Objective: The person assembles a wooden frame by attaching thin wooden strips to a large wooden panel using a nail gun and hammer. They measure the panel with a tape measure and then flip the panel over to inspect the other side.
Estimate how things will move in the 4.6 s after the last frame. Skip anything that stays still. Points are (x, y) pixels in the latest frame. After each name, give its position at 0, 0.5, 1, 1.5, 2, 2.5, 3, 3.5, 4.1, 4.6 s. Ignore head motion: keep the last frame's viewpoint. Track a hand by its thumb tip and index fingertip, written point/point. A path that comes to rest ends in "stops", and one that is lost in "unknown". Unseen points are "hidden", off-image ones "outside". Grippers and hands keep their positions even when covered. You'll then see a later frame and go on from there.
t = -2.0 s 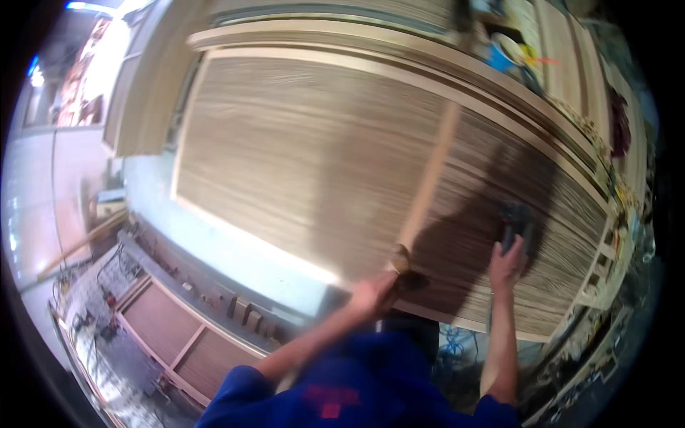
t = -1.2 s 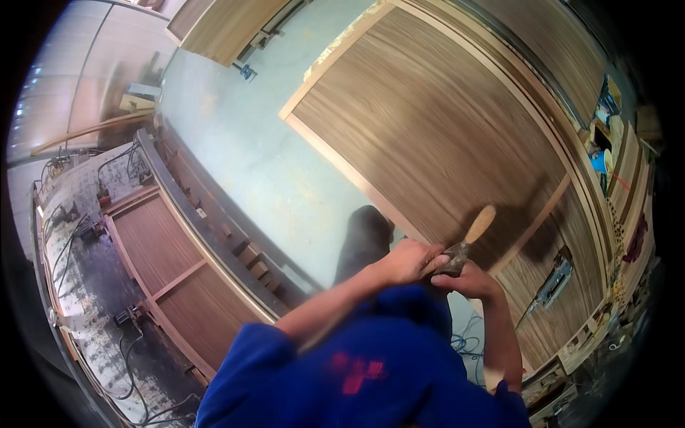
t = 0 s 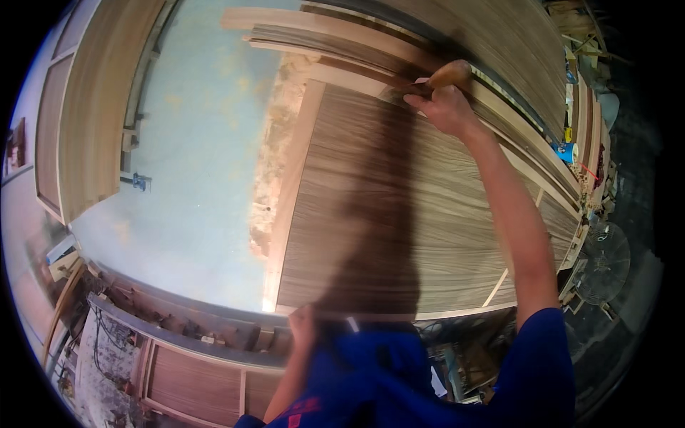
putty knife with wooden handle: (430, 82) (434, 123) (504, 246) (546, 202) (539, 166) (538, 168) (553, 216) (392, 172) (330, 143) (330, 142)
left hand: (313, 303)/(314, 319) (304, 303)/(304, 317) (317, 309)/(313, 320) (501, 180)/(510, 158) (500, 183)/(511, 164) (500, 183)/(510, 164) (493, 199)/(502, 176) (297, 183)/(278, 172) (301, 188)/(282, 178) (304, 187)/(282, 177)
right hand: (414, 97)/(415, 93) (406, 125)/(412, 127) (497, 245)/(497, 241) (544, 198)/(543, 195) (536, 177)/(537, 175) (535, 180)/(536, 178) (544, 208)/(549, 196) (372, 166)/(375, 146) (323, 134)/(325, 116) (320, 131)/(323, 112)

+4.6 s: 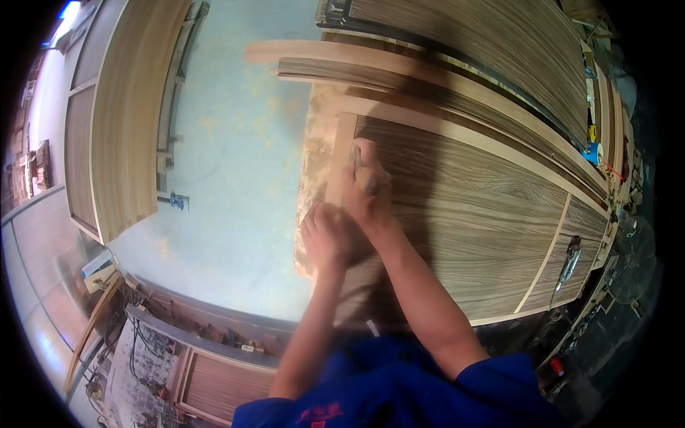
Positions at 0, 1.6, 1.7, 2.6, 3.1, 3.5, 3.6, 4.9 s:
putty knife with wooden handle: (364, 173) (537, 276) (545, 273) (563, 234) (560, 232) (565, 288) (556, 306) (482, 265)
left hand: (341, 213)/(321, 204) (513, 202)/(522, 179) (518, 199)/(527, 176) (527, 197)/(536, 171) (527, 196)/(535, 172) (527, 190)/(532, 165) (521, 200)/(526, 174) (402, 282)/(401, 262)
right hand: (353, 162)/(355, 144) (531, 269)/(528, 260) (539, 265)/(537, 256) (559, 227)/(557, 228) (557, 226)/(555, 222) (564, 280)/(559, 275) (556, 297)/(553, 290) (476, 266)/(471, 262)

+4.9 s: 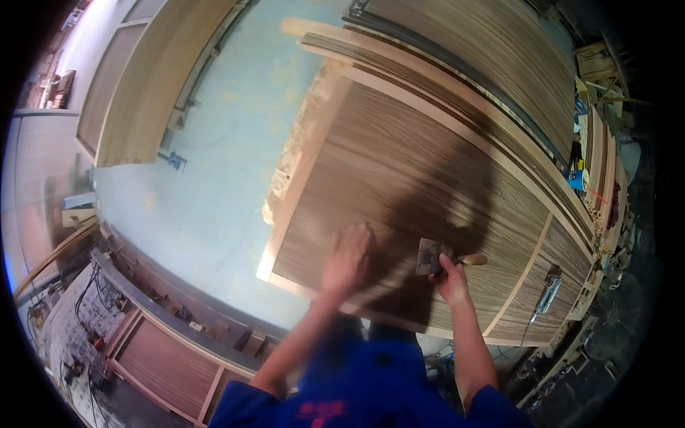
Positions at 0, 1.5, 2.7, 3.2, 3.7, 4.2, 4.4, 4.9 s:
putty knife with wooden handle: (449, 258) (464, 269) (485, 353) (498, 337) (491, 341) (496, 350) (485, 357) (502, 337)
left hand: (363, 255)/(365, 230) (443, 209)/(449, 190) (492, 190)/(502, 166) (503, 196)/(514, 182) (507, 202)/(514, 185) (504, 189)/(514, 169) (503, 183)/(512, 162) (494, 183)/(506, 168)
right hand: (443, 256)/(438, 254) (434, 283)/(431, 283) (464, 341)/(469, 343) (459, 340)/(463, 345) (451, 347)/(455, 350) (463, 338)/(469, 341) (460, 341)/(467, 342) (471, 327)/(464, 321)

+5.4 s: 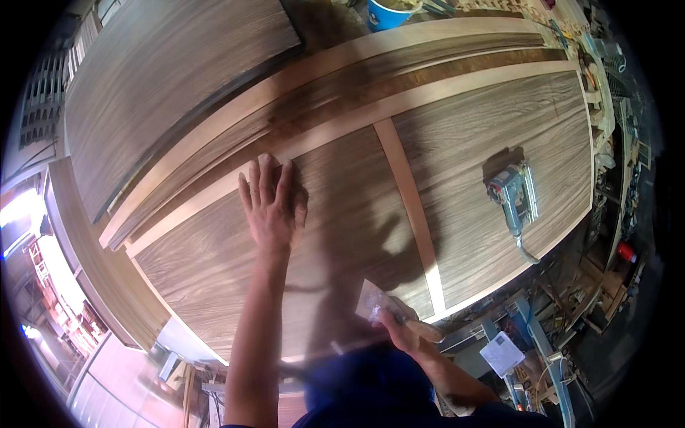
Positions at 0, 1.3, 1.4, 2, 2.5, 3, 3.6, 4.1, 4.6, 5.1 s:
putty knife with wooden handle: (398, 316) (414, 348) (416, 348) (388, 335) (382, 320) (375, 299) stops
gray and red pneumatic nail gun: (512, 193) (512, 193) (512, 193) (512, 193) (512, 193) (510, 189) (380, 146) (377, 142) (402, 151) (404, 158)
left hand: (302, 193)/(286, 162) (276, 162)/(261, 129) (275, 162)/(260, 129) (282, 176)/(274, 147) (299, 191)/(288, 159) (298, 192)/(289, 161) (305, 191)/(295, 159) unknown
right hand: (384, 313)/(376, 308) (405, 335)/(409, 333) (407, 335)/(408, 335) (360, 333)/(360, 333) (373, 331)/(373, 335) (509, 222)/(517, 201) (400, 173)/(402, 172) (399, 173)/(402, 167) (424, 181)/(425, 170) (423, 188)/(426, 174)

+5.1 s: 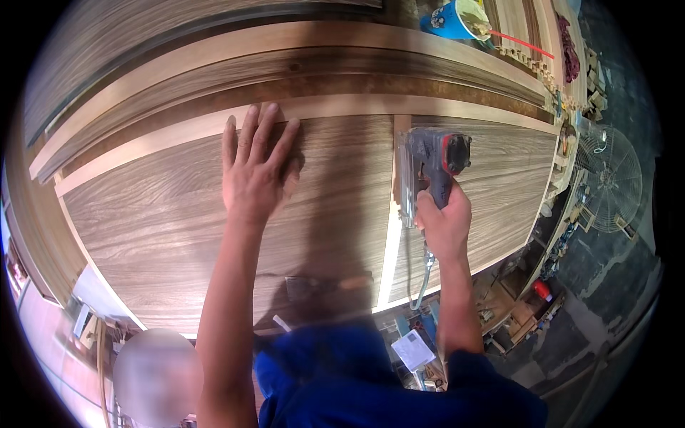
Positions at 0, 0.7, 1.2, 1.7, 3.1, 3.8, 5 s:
putty knife with wooden handle: (332, 285) (332, 285) (270, 302) (201, 347) (115, 277) (57, 241) (62, 225)
gray and red pneumatic nail gun: (431, 165) (406, 265) (275, 271) (215, 267) (50, 225) (59, 236) (59, 230)
left hand: (293, 161)/(295, 121) (345, 249)/(344, 230) (287, 299)/(283, 296) (210, 342)/(204, 341) (137, 280)/(142, 286) (76, 241)/(65, 233) (76, 215)/(69, 211)
right hand: (420, 192)/(422, 179) (409, 257)/(411, 246) (313, 278)/(315, 246) (248, 270)/(236, 248) (81, 230)/(86, 222) (105, 246)/(109, 245) (105, 242)/(110, 236)

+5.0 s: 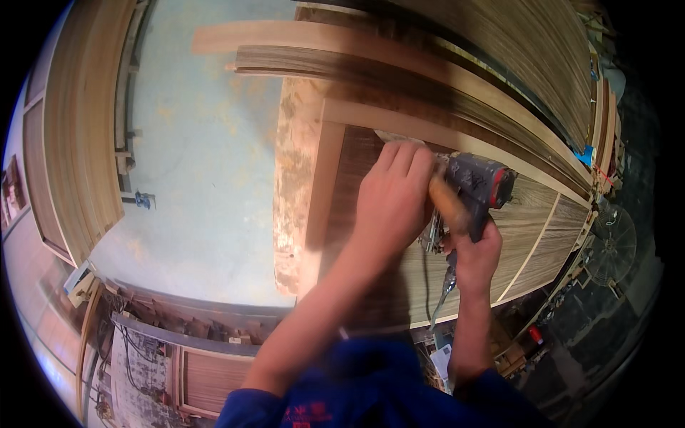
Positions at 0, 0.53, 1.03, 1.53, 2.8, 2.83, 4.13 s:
putty knife with wooden handle: (430, 180) (422, 190) (414, 199) (419, 233) (302, 237) (302, 237) (307, 374)
gray and red pneumatic nail gun: (473, 190) (466, 185) (466, 174) (467, 176) (400, 161) (400, 160) (456, 332)
left hand: (431, 175)/(429, 164) (423, 188)/(424, 172) (417, 193)/(421, 177) (428, 220)/(424, 212) (314, 232)/(319, 246) (314, 232)/(319, 246) (307, 376)/(307, 354)
right hand: (454, 220)/(458, 215) (449, 216)/(453, 209) (452, 203)/(455, 198) (448, 209)/(452, 201) (389, 202)/(396, 199) (389, 202)/(396, 199) (451, 348)/(452, 338)

